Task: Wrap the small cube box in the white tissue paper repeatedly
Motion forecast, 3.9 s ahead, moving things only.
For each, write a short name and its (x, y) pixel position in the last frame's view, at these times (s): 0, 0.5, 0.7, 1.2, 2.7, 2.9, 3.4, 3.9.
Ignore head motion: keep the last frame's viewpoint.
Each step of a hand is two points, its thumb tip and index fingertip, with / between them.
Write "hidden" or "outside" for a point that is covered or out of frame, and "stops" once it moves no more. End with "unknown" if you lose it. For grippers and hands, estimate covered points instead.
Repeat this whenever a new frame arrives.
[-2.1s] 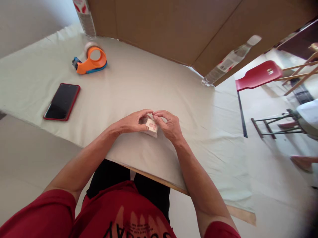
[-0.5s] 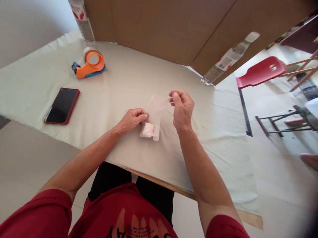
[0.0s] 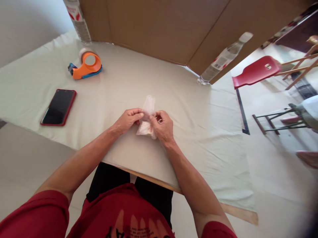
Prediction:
small cream cube box with red logo: (145, 128) (147, 126) (147, 127) (149, 123) (150, 123) (153, 123) (196, 130) (196, 131)
white translucent tissue paper: (148, 119) (151, 117) (150, 117) (155, 113) (151, 121) stops
left hand: (146, 114)/(146, 117) (145, 114)/(137, 115) (144, 120)/(139, 119) (133, 108)/(131, 110) (139, 121)/(142, 117) (144, 131)/(148, 116) (146, 136)/(146, 116) (147, 137)/(147, 116)
right hand: (151, 116)/(153, 117) (159, 111)/(157, 115) (159, 112)/(158, 116) (171, 110)/(171, 113) (153, 128)/(153, 115) (155, 127)/(153, 116) (194, 133)/(195, 124) (156, 127)/(156, 115)

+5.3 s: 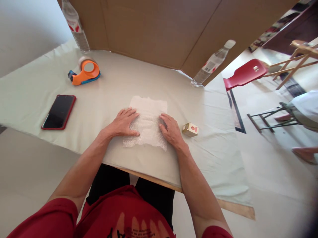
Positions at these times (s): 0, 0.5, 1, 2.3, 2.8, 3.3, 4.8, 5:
small cream cube box with red logo: (190, 130) (190, 130) (190, 130) (191, 130) (187, 123) (146, 121) stops
left hand: (139, 135)/(139, 115) (139, 132)/(142, 123) (149, 133)/(151, 123) (137, 124)/(140, 121) (137, 124)/(140, 120) (134, 124)/(140, 110) (133, 123)/(140, 115) (137, 121)/(141, 114)
right hand: (161, 125)/(157, 116) (154, 127)/(151, 123) (147, 131)/(142, 126) (186, 133)/(189, 122) (184, 128)/(188, 117) (149, 125)/(147, 114) (151, 144)/(149, 130) (151, 141)/(147, 138)

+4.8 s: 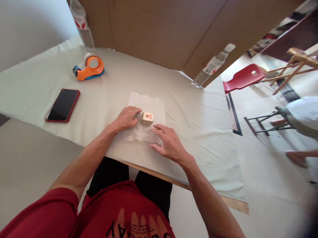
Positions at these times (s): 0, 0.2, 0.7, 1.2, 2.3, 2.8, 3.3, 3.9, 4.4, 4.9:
white translucent tissue paper: (145, 118) (145, 118) (148, 110) (149, 112) (149, 111) (148, 111) (148, 110) (147, 110) (148, 109) (151, 110)
left hand: (135, 119)/(143, 113) (140, 117)/(143, 111) (145, 116)/(143, 112) (144, 116)/(143, 117) (145, 117)/(143, 118) (140, 115)/(139, 113) (135, 110)/(131, 111) (137, 115)/(129, 116) (134, 117)/(133, 115) (142, 114)/(139, 113)
right hand: (153, 140)/(151, 126) (153, 137)/(149, 135) (155, 115)/(155, 118) (152, 117)/(154, 119) (152, 119)/(151, 119) (145, 124)/(143, 119) stops

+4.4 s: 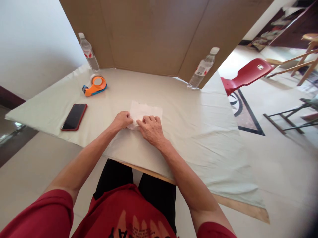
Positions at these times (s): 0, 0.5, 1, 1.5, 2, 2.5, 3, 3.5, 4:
white translucent tissue paper: (145, 114) (147, 114) (149, 114) (150, 114) (151, 119) (150, 118) (149, 116) (145, 115) (145, 114)
left hand: (132, 122)/(130, 120) (138, 118)/(135, 118) (139, 116)/(140, 119) (141, 122)/(144, 122) (142, 122)/(146, 121) (143, 123)/(146, 123) (145, 122)/(146, 124) (143, 124)/(146, 121) (143, 123)/(144, 119)
right hand: (141, 126)/(139, 124) (142, 125)/(139, 124) (144, 128)/(142, 125) (147, 125)/(144, 126) (161, 123)/(164, 121) (152, 122)/(160, 114) (151, 119)/(157, 109) (147, 121)/(150, 111) (146, 129)/(144, 112)

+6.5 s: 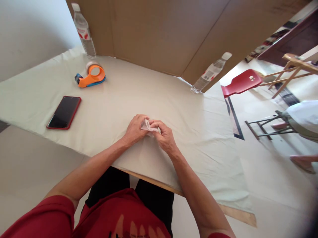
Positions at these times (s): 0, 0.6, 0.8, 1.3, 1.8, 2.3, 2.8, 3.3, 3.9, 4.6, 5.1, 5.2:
left hand: (149, 128)/(149, 120) (144, 130)/(147, 123) (145, 131)/(148, 122) (149, 129)/(145, 123) (151, 137)/(148, 131) (149, 140)/(149, 132) (150, 141)/(150, 135) (150, 140)/(150, 134) (151, 135)/(150, 129) (149, 135)/(149, 119) stops
right hand: (151, 128)/(150, 128) (150, 132)/(147, 129) (150, 128)/(151, 126) (153, 126)/(154, 130) (153, 127)/(158, 122) (153, 128)/(153, 129) (152, 128)/(147, 132) (157, 121)/(155, 120) (154, 122)/(154, 124) (152, 124)/(151, 126) (152, 121)/(151, 123) (152, 121)/(151, 123)

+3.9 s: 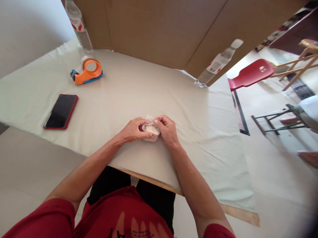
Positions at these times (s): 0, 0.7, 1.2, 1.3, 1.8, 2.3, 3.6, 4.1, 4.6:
small cream cube box with red logo: (152, 132) (148, 135) (149, 135) (149, 135) (147, 136) stops
white translucent tissue paper: (151, 130) (147, 132) (148, 132) (148, 132) (146, 133) stops
left hand: (151, 134)/(150, 128) (148, 134)/(149, 117) (149, 134)/(150, 115) (150, 133)/(149, 116) (148, 132)/(150, 126) (150, 131)/(146, 127) (147, 129)/(146, 128) stops
right hand: (154, 120)/(154, 122) (152, 122)/(151, 124) (151, 120)/(150, 122) (151, 119)/(151, 122) (147, 122)/(145, 125) (148, 124)/(147, 125) (148, 125)/(147, 129) (148, 128)/(146, 129) (146, 130)/(145, 129)

